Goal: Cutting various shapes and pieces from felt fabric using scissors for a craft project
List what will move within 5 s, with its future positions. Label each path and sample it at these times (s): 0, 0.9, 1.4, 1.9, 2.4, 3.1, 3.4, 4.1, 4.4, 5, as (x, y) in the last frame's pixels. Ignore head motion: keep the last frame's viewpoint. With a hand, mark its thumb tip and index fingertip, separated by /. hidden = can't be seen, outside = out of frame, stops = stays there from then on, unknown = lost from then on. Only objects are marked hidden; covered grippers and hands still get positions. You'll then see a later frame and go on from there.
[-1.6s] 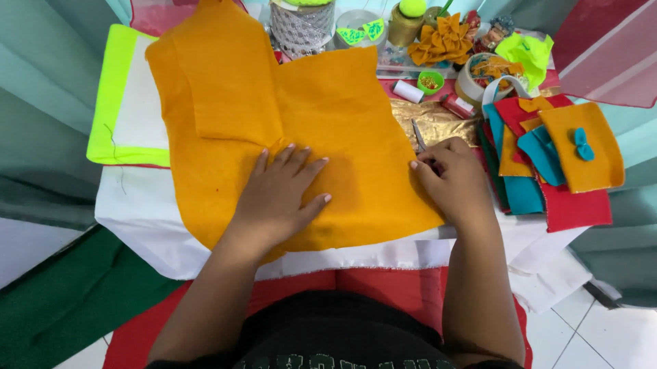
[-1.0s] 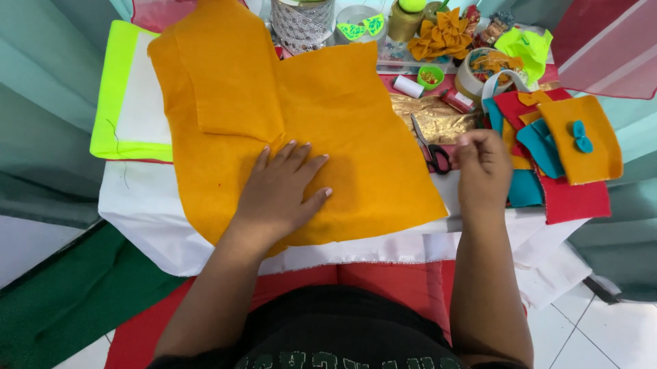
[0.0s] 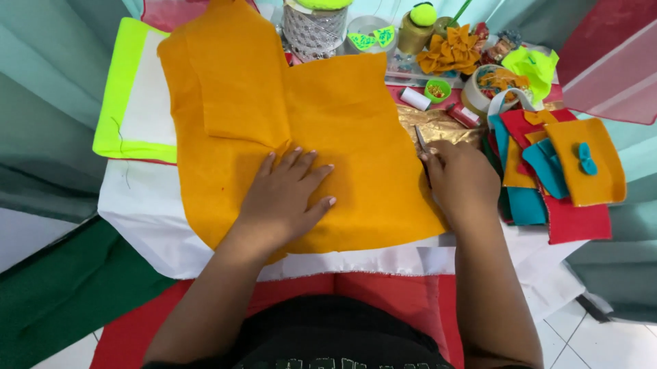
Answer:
large orange felt sheet: (299, 145) (299, 145) (299, 145) (299, 145) (299, 145) (290, 146) (276, 151) (277, 150) (278, 150) (285, 149)
black-handled scissors: (424, 153) (427, 161) (443, 157) (457, 155) (456, 160) (367, 176) (328, 191) (319, 209) (325, 203) (388, 173)
right hand: (427, 158)/(426, 149) (421, 173)/(432, 156) (440, 170)/(445, 150) (451, 169)/(466, 140) (444, 172)/(463, 150) (376, 195)/(383, 164) (339, 206)/(339, 175) (336, 220)/(333, 183) (337, 215)/(328, 184) (388, 192)/(397, 168)

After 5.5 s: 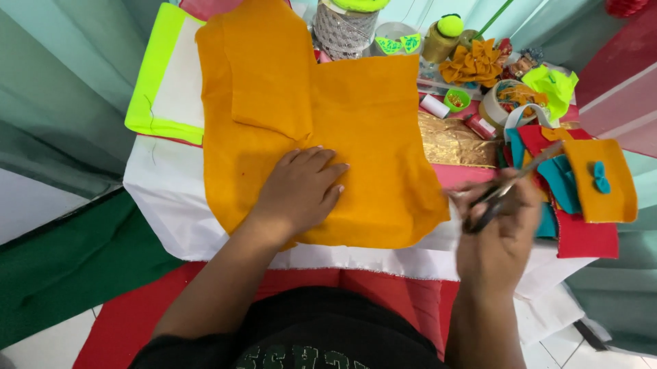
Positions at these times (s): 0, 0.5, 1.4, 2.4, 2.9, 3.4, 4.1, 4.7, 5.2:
large orange felt sheet: (313, 140) (317, 140) (318, 142) (313, 149) stops
black-handled scissors: (503, 188) (491, 190) (493, 172) (454, 207) (451, 194) (442, 192) (435, 195) stops
left hand: (340, 187)/(345, 166) (341, 187)/(344, 170) (339, 186)/(345, 170) (328, 247)/(330, 246) (348, 258)/(352, 255) (341, 253)/(350, 258) (345, 259)/(345, 258) (345, 256)/(345, 258) (341, 248)/(346, 254)
right hand: (480, 203)/(505, 176) (478, 204)/(497, 183) (476, 182)/(484, 163) (434, 217)/(448, 193) (435, 204)/(445, 182) (425, 203)/(435, 182) (422, 205)/(429, 185) stops

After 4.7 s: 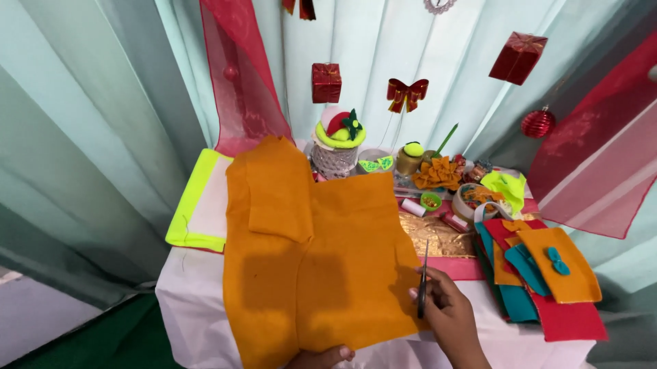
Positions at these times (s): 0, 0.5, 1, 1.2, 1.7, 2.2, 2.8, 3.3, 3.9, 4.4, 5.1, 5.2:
black-handled scissors: (423, 281) (423, 280) (422, 284) (421, 283) (421, 284) (421, 285) (425, 289) outside outside outside outside outside
left hand: (349, 350)/(348, 353) (344, 342)/(350, 349) (344, 347)/(352, 345) (345, 346)/(354, 344) (343, 345)/(350, 345) (338, 341)/(350, 346) (334, 347)/(344, 353) (335, 339)/(340, 348) (340, 339)/(346, 366) (342, 341)/outside (340, 342)/(349, 341) (340, 346)/(347, 352)
right hand: (411, 291)/(415, 272) (411, 292)/(415, 272) (410, 294)/(416, 274) (410, 294)/(415, 274) (409, 296)/(416, 275) (410, 296)/(416, 275) (412, 301)/(419, 279) outside outside outside outside outside

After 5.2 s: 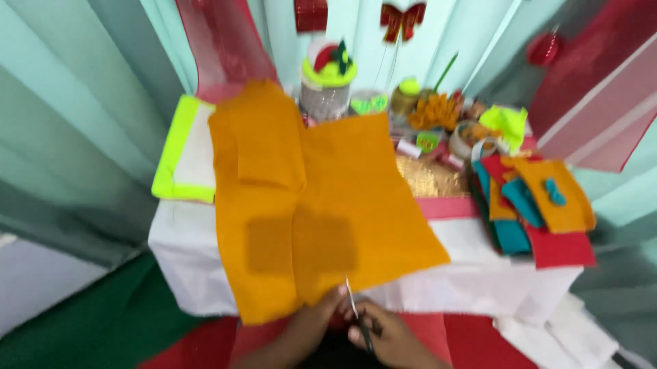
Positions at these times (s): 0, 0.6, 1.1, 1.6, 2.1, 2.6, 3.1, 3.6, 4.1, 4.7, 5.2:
black-handled scissors: (358, 318) (360, 313) (358, 309) (359, 311) (360, 310) (361, 309) (362, 308) (362, 309) (362, 301) (358, 294) (375, 297)
left hand: (340, 285)/(348, 290) (345, 284)/(350, 301) (345, 287)/(348, 282) (341, 280)/(351, 284) (342, 282)/(353, 297) (344, 280)/(352, 305) (346, 282)/(351, 307) (346, 282)/(354, 292) (339, 278)/(347, 281) (345, 282)/(351, 271) (338, 282)/(346, 291)
right hand: (347, 332)/(346, 319) (351, 329)/(347, 315) (350, 326)/(349, 313) (350, 329)/(347, 312) (353, 326)/(351, 313) (353, 322)/(351, 313) (354, 325)/(353, 317) (353, 326)/(353, 312) (351, 314)/(350, 307) (346, 305)/(347, 300) (366, 311)/(368, 308)

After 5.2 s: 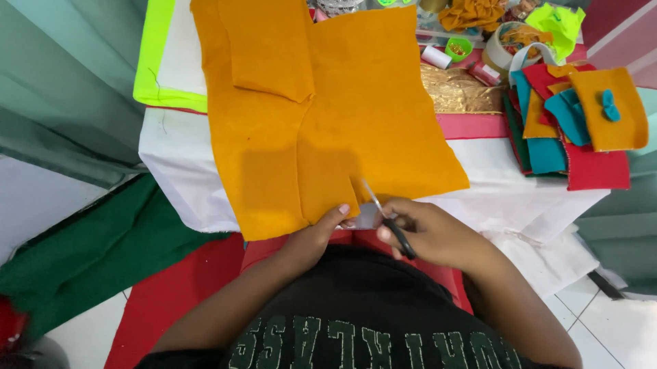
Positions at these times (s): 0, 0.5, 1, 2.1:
large orange felt sheet: (318, 110) (320, 116) (322, 116) (323, 123)
black-handled scissors: (386, 218) (362, 198) (361, 201) (371, 195)
left hand: (347, 202)/(355, 212) (354, 208)/(357, 221) (349, 212)/(347, 229) (353, 218)/(354, 234)
right hand: (376, 231)/(377, 229) (350, 201)/(354, 217) (345, 204)/(352, 217) (359, 200)/(364, 212)

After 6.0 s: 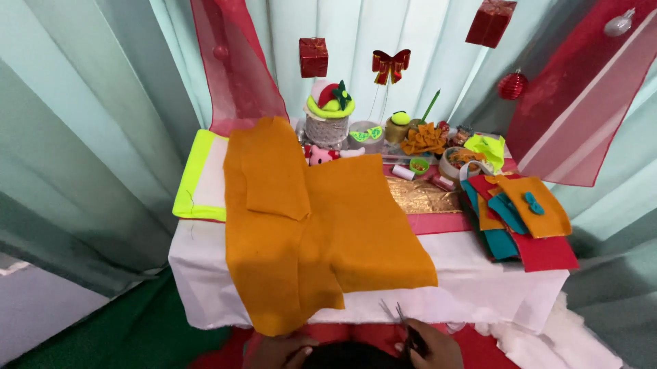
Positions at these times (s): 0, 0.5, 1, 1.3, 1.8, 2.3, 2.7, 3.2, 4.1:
black-handled scissors: (409, 330) (441, 358) (433, 340) (425, 330) (366, 297) (347, 304) (359, 300) (352, 304) (340, 287)
right hand: (405, 347)/(406, 320) (430, 368)/(433, 341) (424, 356)/(428, 330) (418, 347)/(420, 323) (361, 313)/(359, 279) (339, 315)/(344, 302) (351, 309)/(354, 297) (346, 319)/(348, 302) (328, 294)/(333, 289)

